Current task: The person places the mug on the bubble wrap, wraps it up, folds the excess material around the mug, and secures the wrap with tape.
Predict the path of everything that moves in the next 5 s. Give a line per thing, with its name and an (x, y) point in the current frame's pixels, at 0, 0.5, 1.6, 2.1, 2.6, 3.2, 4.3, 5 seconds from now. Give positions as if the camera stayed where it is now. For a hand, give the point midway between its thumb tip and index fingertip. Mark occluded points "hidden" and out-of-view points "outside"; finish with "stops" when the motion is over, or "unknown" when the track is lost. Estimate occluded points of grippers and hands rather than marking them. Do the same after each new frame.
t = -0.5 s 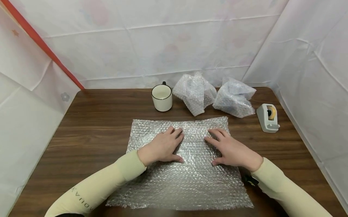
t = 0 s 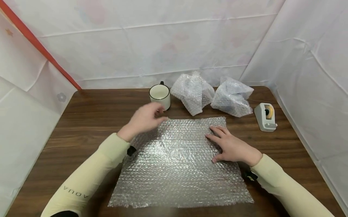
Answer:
white mug with black rim and handle: (160, 96) (160, 97) (165, 110) (176, 138) (180, 146) (180, 146) (188, 147) (189, 145)
bubble wrap sheet: (179, 160) (179, 160) (179, 160) (179, 160) (179, 160) (180, 164) (183, 167) (183, 165)
left hand: (162, 115) (155, 93) (161, 107) (173, 137) (176, 147) (176, 147) (185, 147) (164, 151)
right hand: (204, 148) (204, 148) (204, 148) (204, 148) (207, 139) (220, 123) (197, 145) (195, 148)

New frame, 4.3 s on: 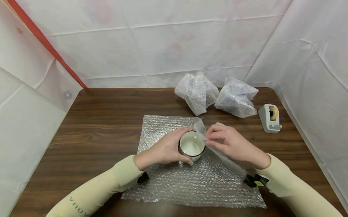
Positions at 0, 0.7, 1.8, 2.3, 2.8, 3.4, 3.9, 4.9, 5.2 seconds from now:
bubble wrap sheet: (188, 166) (187, 164) (186, 164) (196, 159) (198, 157) (199, 157) (199, 156) (198, 155) (197, 153)
left hand: (188, 146) (167, 150) (137, 174) (152, 144) (181, 130) (189, 153) (186, 160) stops
right hand: (201, 145) (198, 147) (200, 154) (199, 151) (201, 153) (197, 148) (211, 151) (221, 189) (212, 173)

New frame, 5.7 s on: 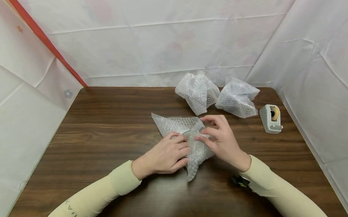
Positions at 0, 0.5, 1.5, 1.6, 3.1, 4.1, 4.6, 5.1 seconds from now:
left hand: (183, 158) (182, 153) (169, 133) (158, 122) (186, 139) (188, 158) stops
right hand: (193, 140) (188, 134) (189, 158) (190, 159) (194, 155) (194, 153) (201, 152) (283, 116)

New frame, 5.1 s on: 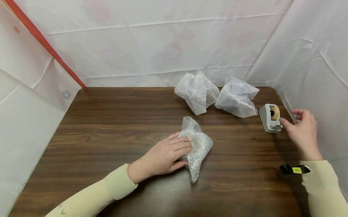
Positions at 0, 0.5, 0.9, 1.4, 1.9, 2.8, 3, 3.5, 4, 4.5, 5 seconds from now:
strip of clear tape: hidden hidden hidden (279, 124) (277, 131) (224, 143) (211, 146) (200, 147) (203, 145) (201, 141) (204, 146)
right hand: (282, 115) (272, 123) (275, 124) (281, 130) (275, 137) (222, 148) (210, 150) (197, 151) (200, 147) (201, 146) (202, 152)

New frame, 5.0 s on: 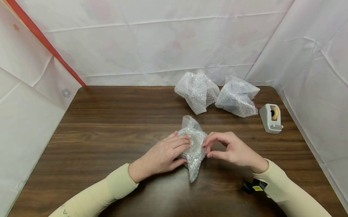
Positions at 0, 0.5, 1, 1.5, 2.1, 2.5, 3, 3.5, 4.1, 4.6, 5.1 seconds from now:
bubble wrap sheet: (194, 147) (193, 147) (193, 147) (193, 147) (191, 146) (191, 146) (191, 146) (191, 147) (183, 144) (164, 116) (156, 106)
left hand: (184, 155) (184, 154) (184, 154) (183, 155) (177, 150) (179, 152) (179, 152) (179, 151) (177, 144) (177, 147) (176, 148)
right hand: (202, 152) (199, 155) (193, 151) (190, 149) (193, 154) (189, 153) (187, 156) (189, 157) (178, 151) (164, 131) (151, 113)

